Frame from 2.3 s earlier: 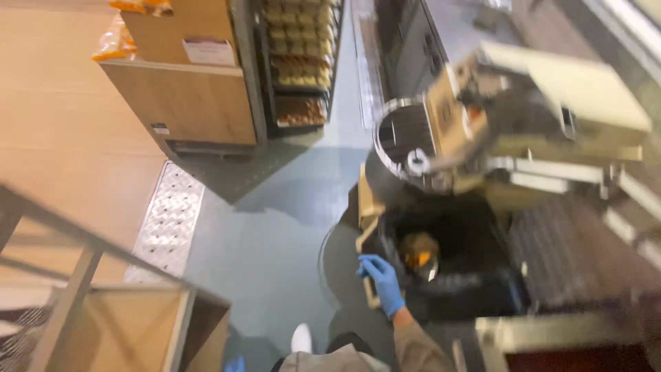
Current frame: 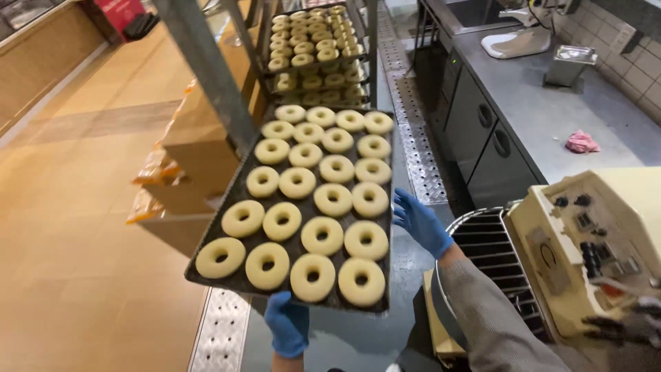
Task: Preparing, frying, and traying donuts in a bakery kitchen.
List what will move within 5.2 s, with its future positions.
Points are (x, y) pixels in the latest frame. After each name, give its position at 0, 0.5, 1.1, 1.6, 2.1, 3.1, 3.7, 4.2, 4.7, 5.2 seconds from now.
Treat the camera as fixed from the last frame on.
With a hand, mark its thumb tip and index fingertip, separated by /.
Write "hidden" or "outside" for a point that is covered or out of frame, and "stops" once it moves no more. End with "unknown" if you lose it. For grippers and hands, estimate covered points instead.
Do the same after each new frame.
black baking tray: (299, 207) (345, 269) (407, 332) outside outside outside outside outside outside outside
raw ring donut: (378, 123) (464, 224) outside outside outside outside outside hidden hidden hidden
raw ring donut: (374, 147) (439, 249) outside outside outside outside hidden hidden hidden hidden
raw ring donut: (350, 120) (436, 205) outside outside outside outside outside outside outside outside
raw ring donut: (337, 141) (409, 219) (475, 355) outside outside outside outside outside outside hidden
raw ring donut: (320, 116) (411, 185) (515, 328) outside outside outside outside outside outside outside
raw ring donut: (308, 133) (387, 196) (474, 314) outside outside outside outside outside outside outside
raw ring donut: (290, 114) (386, 165) (508, 284) outside outside outside outside outside (532, 371) outside
raw ring donut: (277, 130) (363, 177) (469, 277) (492, 363) outside outside (487, 365) (499, 371) (495, 362) (492, 366)
raw ring donut: (272, 151) (346, 195) (437, 279) (462, 365) outside outside (458, 367) (467, 371) (464, 363) (462, 367)
raw ring donut: (305, 155) (370, 217) (438, 319) outside outside outside outside outside outside outside
raw ring donut: (337, 168) (388, 249) (426, 360) outside outside outside outside outside outside outside
raw ring donut: (373, 172) (421, 275) outside outside outside outside outside outside outside outside
raw ring donut: (262, 181) (320, 222) (396, 283) (423, 368) outside outside (419, 371) outside (425, 367) (422, 371)
raw ring donut: (297, 183) (346, 241) (400, 317) outside outside outside outside outside outside outside
raw ring donut: (333, 199) (364, 281) (389, 361) outside outside outside outside outside outside outside
raw ring donut: (370, 199) (398, 303) outside outside outside outside outside outside outside outside
raw ring donut: (243, 218) (285, 246) (360, 279) (386, 367) outside outside (380, 370) (388, 370) (386, 364) (383, 369)
raw ring donut: (220, 257) (250, 271) (331, 276) (356, 365) outside (351, 370) (348, 368) (356, 366) (353, 361) (352, 366)
raw ring donut: (282, 221) (311, 272) (360, 314) outside outside outside outside outside outside outside
raw ring donut: (268, 266) (275, 305) (328, 313) outside outside outside stops
raw ring donut: (321, 236) (332, 311) (353, 355) outside outside outside outside outside outside outside
raw ring donut: (312, 277) (301, 343) (324, 352) outside outside outside outside outside outside outside
raw ring donut: (366, 241) (366, 344) outside outside outside outside outside outside outside outside
raw ring donut: (362, 281) outside outside outside outside outside outside outside outside outside
left hand: (286, 294)/(288, 271) (269, 340)/(274, 323) (315, 333)/(311, 317) outside outside outside outside outside outside outside
right hand: (409, 206)/(397, 194) (442, 272)/(432, 262) outside outside outside outside outside outside outside outside

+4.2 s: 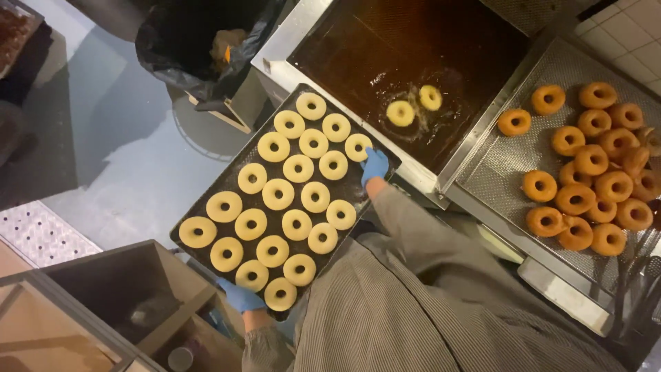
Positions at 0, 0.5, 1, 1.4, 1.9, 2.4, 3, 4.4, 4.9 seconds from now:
raw ring donut: (358, 147) (332, 160) (387, 123) hidden hidden hidden hidden hidden hidden
raw ring donut: (313, 143) (310, 139) (311, 143) (312, 141) (318, 139) (332, 130) hidden hidden hidden
raw ring donut: (273, 147) (270, 143) (271, 147) (273, 145) (279, 142) (275, 142) (277, 143) (273, 139) (297, 151)
left hand: (218, 273)/(227, 271) (216, 282)/(233, 276) (217, 278)/(231, 271) (225, 261)/(224, 268) (249, 267)/(229, 264) (222, 274)/(236, 268) (239, 272)/(235, 271) (217, 271)/(231, 266) (217, 270)/(239, 269)
right hand: (367, 145)/(377, 148) (339, 165)/(342, 145) (386, 127)/(398, 104) (351, 124)/(359, 119) (331, 117)/(342, 111) (339, 122)/(348, 104) (317, 101)/(323, 104) (301, 103)/(307, 94) (295, 153)/(291, 129)

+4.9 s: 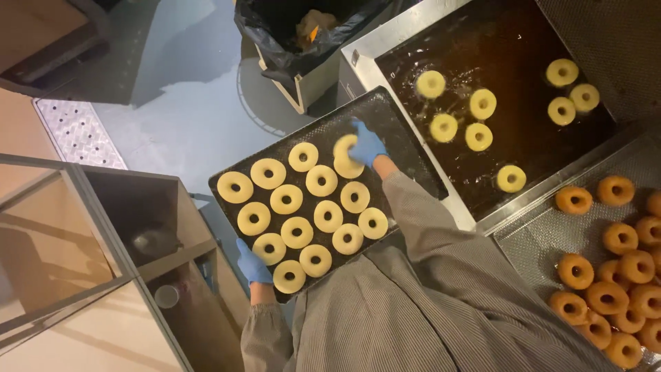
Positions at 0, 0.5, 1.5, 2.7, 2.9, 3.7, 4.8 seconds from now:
raw ring donut: (348, 150) (422, 130) hidden hidden hidden hidden hidden
raw ring donut: (348, 165) (420, 138) hidden hidden hidden hidden hidden
raw ring donut: (354, 196) (352, 199) (377, 219) hidden hidden hidden hidden
raw ring donut: (373, 222) (369, 226) (386, 227) hidden hidden hidden hidden
raw ring donut: (303, 157) (301, 159) (304, 158) (313, 154) (314, 161) (448, 126) hidden
raw ring donut: (321, 181) (318, 183) (324, 182) (330, 183) (331, 184) (445, 132) hidden
raw ring donut: (327, 216) (324, 219) (333, 218) (336, 218) (336, 218) (336, 218) (374, 239)
raw ring donut: (347, 239) (344, 242) (353, 239) (354, 241) (354, 243) (356, 241) (366, 241)
raw ring donut: (268, 174) (264, 176) (269, 176) (277, 171) (279, 171) (276, 172) (284, 171)
raw ring donut: (234, 187) (231, 189) (235, 193) (242, 182) (244, 182) (241, 186) (250, 187)
raw ring donut: (286, 199) (282, 202) (289, 202) (295, 199) (296, 198) (294, 200) (304, 197)
raw ring donut: (254, 218) (250, 221) (257, 224) (260, 216) (262, 215) (260, 218) (272, 219)
raw ring donut: (296, 232) (293, 235) (301, 236) (304, 232) (305, 232) (304, 234) (317, 231)
raw ring donut: (268, 249) (265, 252) (273, 254) (275, 248) (276, 248) (276, 250) (291, 249)
raw ring donut: (315, 260) (312, 263) (321, 263) (322, 262) (322, 262) (323, 262) (338, 259)
raw ring donut: (288, 276) (285, 280) (296, 282) (294, 278) (294, 278) (296, 279) (312, 277)
left hand: (238, 232)/(254, 239) (236, 232)/(249, 244) (250, 239)/(255, 244) (247, 230)/(265, 236) (249, 231)/(264, 235) (247, 233)/(263, 237) (258, 236)/(274, 237)
right hand: (346, 152)/(351, 128) (418, 131)/(438, 111) (387, 225)/(380, 207) (313, 156)/(319, 144) (313, 163)/(315, 149) (449, 122)/(463, 99) (379, 241)/(376, 227)

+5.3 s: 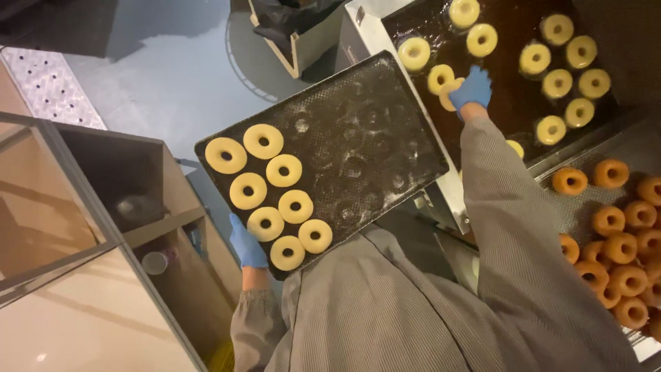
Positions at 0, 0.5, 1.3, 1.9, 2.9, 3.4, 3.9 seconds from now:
black baking tray: (322, 161) (335, 165) (319, 181) (338, 169) (324, 169) (334, 164) (330, 164)
raw ring donut: (263, 142) (280, 133) (374, 93) hidden hidden hidden hidden
raw ring donut: (226, 155) (238, 148) (366, 104) hidden hidden hidden hidden
raw ring donut: (284, 170) (294, 167) (286, 179) (299, 171) (439, 99) hidden hidden
raw ring donut: (248, 191) (257, 185) (251, 198) (264, 191) (438, 109) hidden hidden
raw ring donut: (295, 207) (303, 204) (296, 215) (309, 209) (297, 208) (306, 202) (282, 218)
left hand: (233, 209)/(251, 211) (243, 205)/(262, 206) (236, 219)/(250, 217) (249, 209)/(265, 211) (237, 210)/(252, 213) (243, 202)/(260, 205) (241, 200)/(257, 203)
right hand: (451, 90)/(465, 68) (281, 139)/(284, 122) (370, 96)/(391, 73) (307, 162)/(306, 147) (429, 96)/(453, 71) (308, 204)/(304, 180) (291, 221)/(269, 191)

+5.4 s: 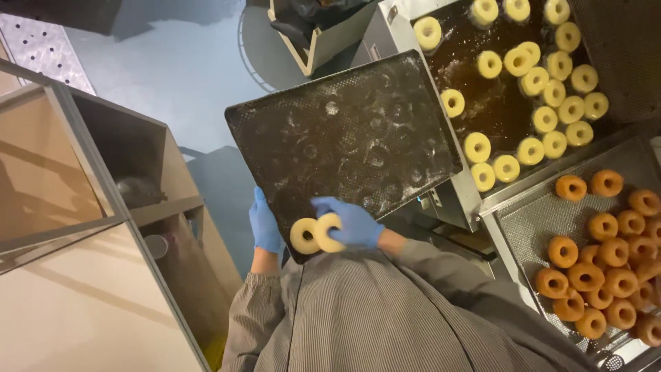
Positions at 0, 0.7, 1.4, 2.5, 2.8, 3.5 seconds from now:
black baking tray: (343, 152) (342, 161) (322, 155) (373, 313) (444, 362) (538, 354)
raw ring donut: (328, 232) (328, 243) (461, 108) hidden hidden hidden
raw ring donut: (306, 236) (302, 244) (446, 105) hidden hidden hidden
left hand: (257, 188)/(272, 191) (251, 195)/(265, 198) (229, 204)/(228, 204) (255, 295)/(258, 309) (352, 308)/(340, 315) (458, 336)/(451, 335)
right hand: (331, 233)/(320, 208) (318, 250)/(307, 217) (456, 113)/(472, 93) (435, 356)/(426, 343) outside outside

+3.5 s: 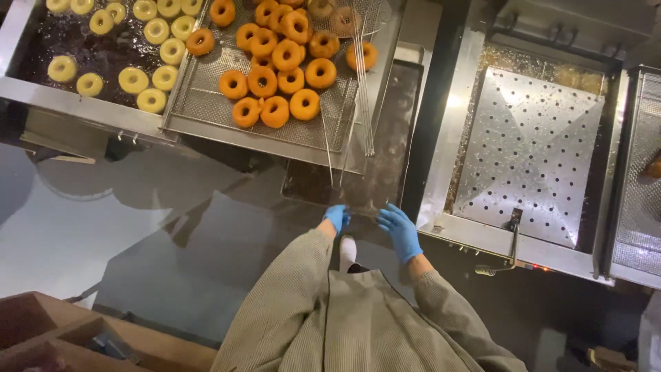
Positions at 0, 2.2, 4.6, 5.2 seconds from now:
metal tongs: (339, 139) (232, 2) outside outside
left hand: (346, 204)/(346, 208) (24, 163)/(37, 168) unknown
right hand: (394, 212)/(389, 202) (228, 2)/(249, 10) outside outside

